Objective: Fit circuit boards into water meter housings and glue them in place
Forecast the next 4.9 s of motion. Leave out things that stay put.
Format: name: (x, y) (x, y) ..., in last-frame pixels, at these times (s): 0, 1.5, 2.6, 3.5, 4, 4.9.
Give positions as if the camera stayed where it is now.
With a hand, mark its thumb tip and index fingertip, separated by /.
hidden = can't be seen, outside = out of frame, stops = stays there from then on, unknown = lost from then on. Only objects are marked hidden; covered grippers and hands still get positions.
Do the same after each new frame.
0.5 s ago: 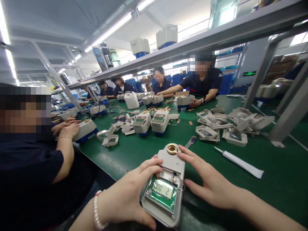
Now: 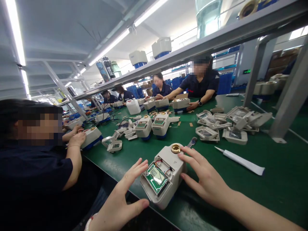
grey water meter with circuit board: (165, 173) (162, 170) (161, 168) (163, 169) stops
left hand: (147, 197)/(147, 165) (148, 211)/(155, 217) (145, 196)/(154, 193) (147, 196)/(157, 197) (146, 194)/(156, 195) (147, 191)/(153, 199)
right hand: (185, 171)/(179, 157) (171, 192)/(165, 195) (162, 188)/(160, 195) (163, 185)/(161, 182) (167, 185)/(165, 187) (167, 183)/(166, 186)

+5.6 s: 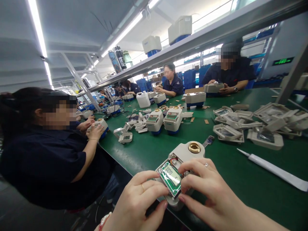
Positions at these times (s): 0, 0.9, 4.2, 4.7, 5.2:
right hand: (183, 190)/(182, 193) (183, 187)/(183, 162) (183, 192)/(179, 157) (181, 196)/(185, 160) (274, 165)/(273, 156)

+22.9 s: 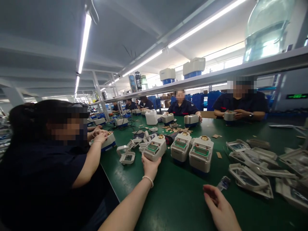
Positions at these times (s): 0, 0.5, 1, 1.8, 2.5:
grey water meter with blue base: (155, 149) (144, 142) (147, 138) stops
grey water meter with blue base: (181, 147) (181, 147) (181, 147) (169, 151) (155, 142)
left hand: (152, 154)/(146, 151) (141, 145)/(138, 143) (156, 147)/(152, 144) (166, 159)/(160, 153) (161, 153)/(155, 148)

